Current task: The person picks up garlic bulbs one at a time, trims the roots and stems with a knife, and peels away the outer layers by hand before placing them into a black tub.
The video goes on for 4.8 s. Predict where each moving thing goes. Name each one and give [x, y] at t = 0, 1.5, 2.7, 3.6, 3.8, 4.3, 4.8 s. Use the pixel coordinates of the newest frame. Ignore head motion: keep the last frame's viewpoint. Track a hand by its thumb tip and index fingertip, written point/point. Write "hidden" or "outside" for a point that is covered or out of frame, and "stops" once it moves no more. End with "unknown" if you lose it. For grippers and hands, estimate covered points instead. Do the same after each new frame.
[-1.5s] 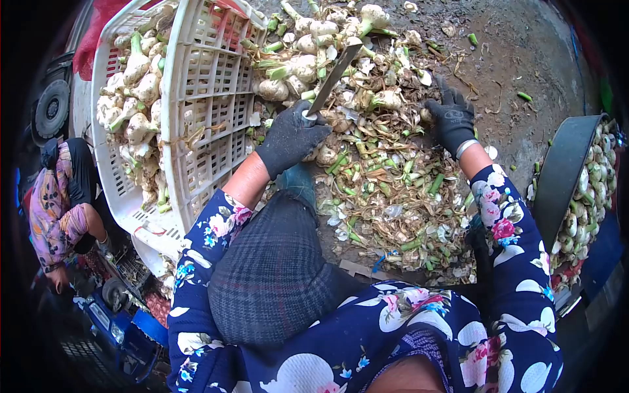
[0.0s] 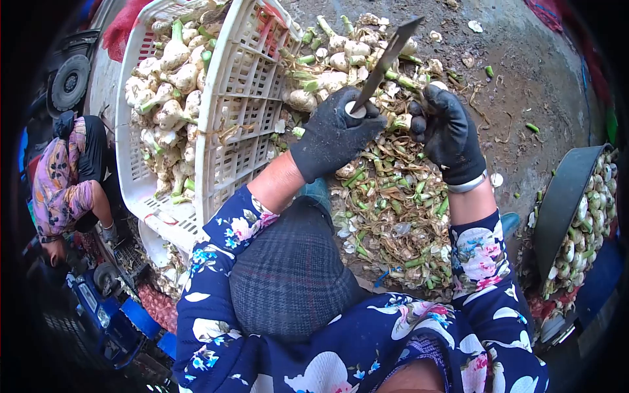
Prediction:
steel knife: [381, 67] [408, 110] [373, 130] [323, 107] [306, 97] [329, 113] [395, 165]
garlic bulb with stem: hidden [430, 120] [439, 192] [149, 139] hidden hidden hidden
garlic bulb with stem: hidden hidden hidden hidden hidden [369, 139] [401, 149]
left hand: [381, 125]/[371, 108] [381, 140]/[370, 127] [338, 149]/[336, 138] [337, 156]/[332, 139] [326, 151]/[317, 140] [331, 162]/[325, 152] [349, 176]/[351, 159]
right hand: [444, 93]/[427, 90] [441, 114]/[430, 106] [418, 220]/[431, 167] [346, 133]/[334, 116] [347, 142]/[365, 119] [393, 162]/[393, 136] [396, 170]/[393, 157]

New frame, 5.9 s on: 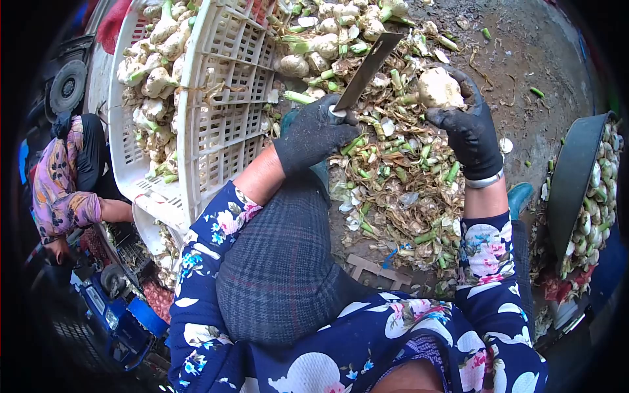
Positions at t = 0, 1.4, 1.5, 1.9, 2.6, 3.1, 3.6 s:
steel knife: [367, 72] [351, 83] [366, 91] [397, 104] [371, 93] [354, 57] [273, 65]
garlic bulb with stem: hidden [392, 92] [405, 82] [401, 84] [406, 126] [428, 91] [111, 65]
left hand: [363, 132]/[354, 119] [339, 137]/[331, 125] [348, 140]/[339, 129] [345, 122]/[346, 103] [330, 117]/[332, 101] [357, 122]/[348, 107] [307, 113]/[305, 116]
right hand: [441, 111]/[439, 74] [409, 116]/[397, 88] [427, 104]/[401, 77] [400, 116]/[406, 71] [394, 152]/[399, 99] [440, 98]/[421, 74] [369, 25]/[366, 5]

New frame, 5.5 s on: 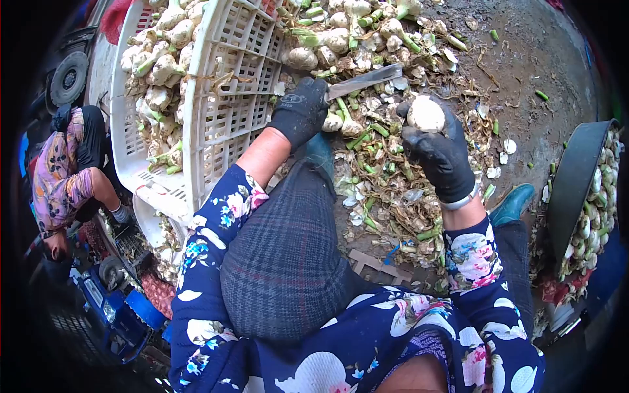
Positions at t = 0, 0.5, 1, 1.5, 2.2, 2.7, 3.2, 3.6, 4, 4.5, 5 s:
steel knife: [362, 82] [366, 56] [324, 88] [333, 48] [398, 99] [356, 48] [329, 62] [332, 74] [346, 76] [407, 90] [360, 81]
garlic bulb with stem: [426, 115] [443, 85] [165, 81] hidden hidden hidden hidden hidden hidden hidden hidden
garlic bulb with stem: hidden hidden hidden [415, 25] [413, 81] [436, 87] [162, 76] hidden hidden hidden hidden
garlic bulb with stem: hidden hidden hidden hidden hidden hidden hidden hidden [426, 98] [424, 78] [423, 110]
left hand: [323, 107]/[325, 92] [369, 120]/[360, 101] [341, 116]/[336, 100] [335, 98]/[325, 83] [343, 104]/[346, 86] [363, 115]/[354, 103] [335, 116]/[330, 104] [333, 123]/[325, 114] [345, 126]/[335, 117] [368, 113]/[358, 99] [338, 113]/[330, 102]
right hand: [418, 124]/[409, 99] [448, 78]/[435, 77] [341, 49]/[344, 24] [421, 25]/[415, 15] [398, 114]/[405, 80] [436, 86]/[426, 75] [392, 26]/[392, 13] [408, 139]/[404, 107] [429, 111]/[439, 99] [426, 99]/[418, 93] [404, 129]/[417, 95]

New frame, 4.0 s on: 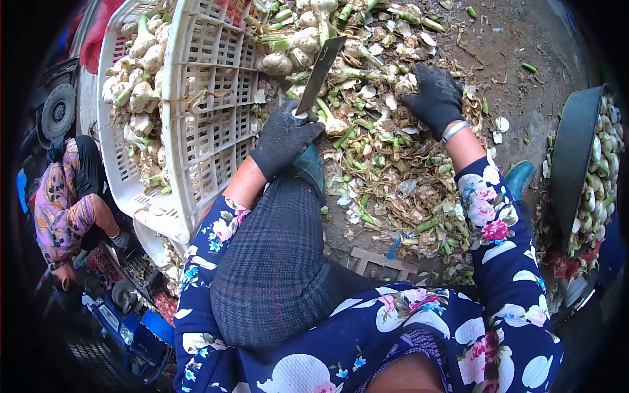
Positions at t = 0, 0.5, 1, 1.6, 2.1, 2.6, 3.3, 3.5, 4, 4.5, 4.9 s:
steel knife: [318, 76] [379, 81] [333, 79] [338, 60] [308, 77] [353, 71] [392, 103] [332, 90] [400, 110] [332, 75] [302, 67]
garlic bulb with stem: [406, 86] [394, 66] [395, 99] [393, 76] hidden hidden hidden hidden hidden hidden hidden
garlic bulb with stem: hidden hidden hidden hidden [383, 52] [374, 65] [397, 79] [402, 134] [403, 87] [422, 83] [399, 57]
left hand: [324, 127]/[314, 118] [342, 111]/[330, 98] [316, 114]/[307, 104] [334, 118]/[326, 106] [316, 125]/[305, 119] [323, 111]/[315, 99] [331, 123]/[336, 95] [305, 116]/[304, 101] [340, 126]/[345, 105] [330, 122]/[320, 111] [314, 118]/[307, 109]
right hand: [410, 99]/[420, 85] [399, 87]/[391, 82] [376, 122]/[388, 85] [395, 73]/[384, 67] [379, 41]/[388, 31] [374, 85]/[369, 60] [387, 106]/[393, 73] [392, 154]/[378, 111] [399, 117]/[400, 88] [420, 95]/[412, 69] [401, 64]/[368, 42]

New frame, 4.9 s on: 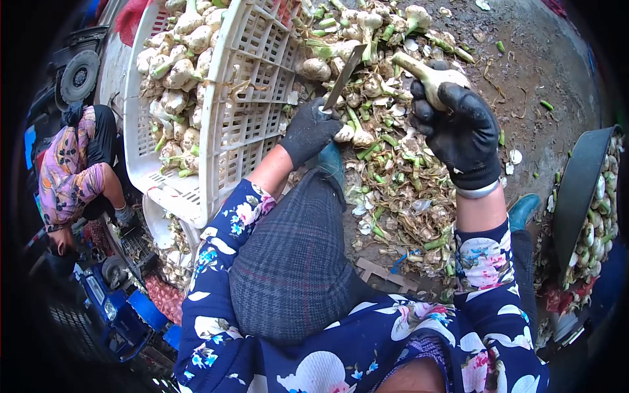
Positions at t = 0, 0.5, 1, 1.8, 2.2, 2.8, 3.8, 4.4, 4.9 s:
steel knife: [344, 77] [336, 83] [398, 105] [374, 96] [424, 122] [369, 93] [314, 78] [318, 76] [305, 76]
garlic bulb with stem: hidden hidden [417, 95] [432, 125] [431, 103] [437, 118] [142, 91] hidden hidden
left hand: [348, 127]/[342, 117] [339, 133]/[334, 120] [358, 128]/[355, 116] [340, 121]/[335, 113] [374, 136]/[379, 118] [345, 122]/[343, 112] [330, 128]/[323, 120] [331, 128]/[324, 120] [322, 126]/[315, 119]
right hand: [449, 93]/[420, 67] [391, 94]/[393, 81] [412, 121]/[408, 96] [415, 155]/[422, 105] [418, 134]/[426, 100] [431, 135]/[429, 109] [363, 87]/[367, 72] [393, 172]/[396, 156] [392, 119]/[382, 100]

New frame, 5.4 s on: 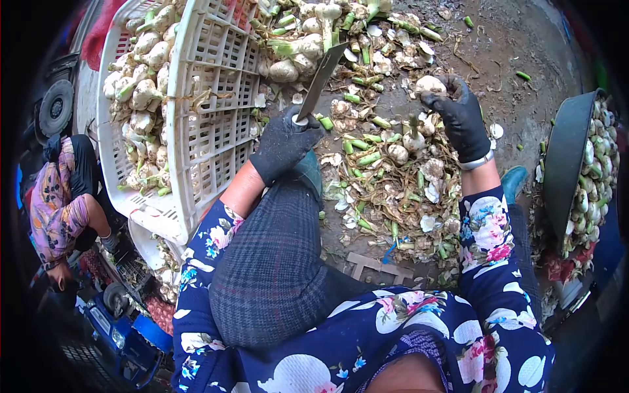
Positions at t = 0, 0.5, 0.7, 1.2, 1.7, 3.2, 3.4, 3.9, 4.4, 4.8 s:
steel knife: [320, 82] [390, 103] [399, 112] [355, 81] [332, 91] [313, 79] [306, 69] [326, 89] [362, 97] [388, 116]
garlic bulb with stem: [429, 88] [405, 85] [405, 89] [406, 94] [399, 104] [383, 65] [135, 84] hidden hidden hidden
garlic bulb with stem: [414, 140] [414, 140] [414, 140] [414, 140] [414, 140] [414, 140] [414, 140] [409, 142] [400, 112] [392, 94]
left hand: [322, 133]/[316, 121] [339, 122]/[342, 103] [342, 124]/[347, 104] [325, 117]/[320, 107] [309, 121]/[305, 112] [318, 125]/[310, 116] [318, 126]/[311, 115] [319, 138]/[314, 122] [337, 137]/[333, 123] [333, 129]/[337, 111]
right hand: [432, 96]/[431, 81] [397, 117]/[396, 91] [396, 119]/[405, 85] [393, 118]/[395, 85] [385, 129]/[388, 88] [390, 64]/[361, 71] [366, 27]/[349, 23] [411, 130]/[418, 124] [416, 130]/[419, 100] [381, 127]/[394, 87]

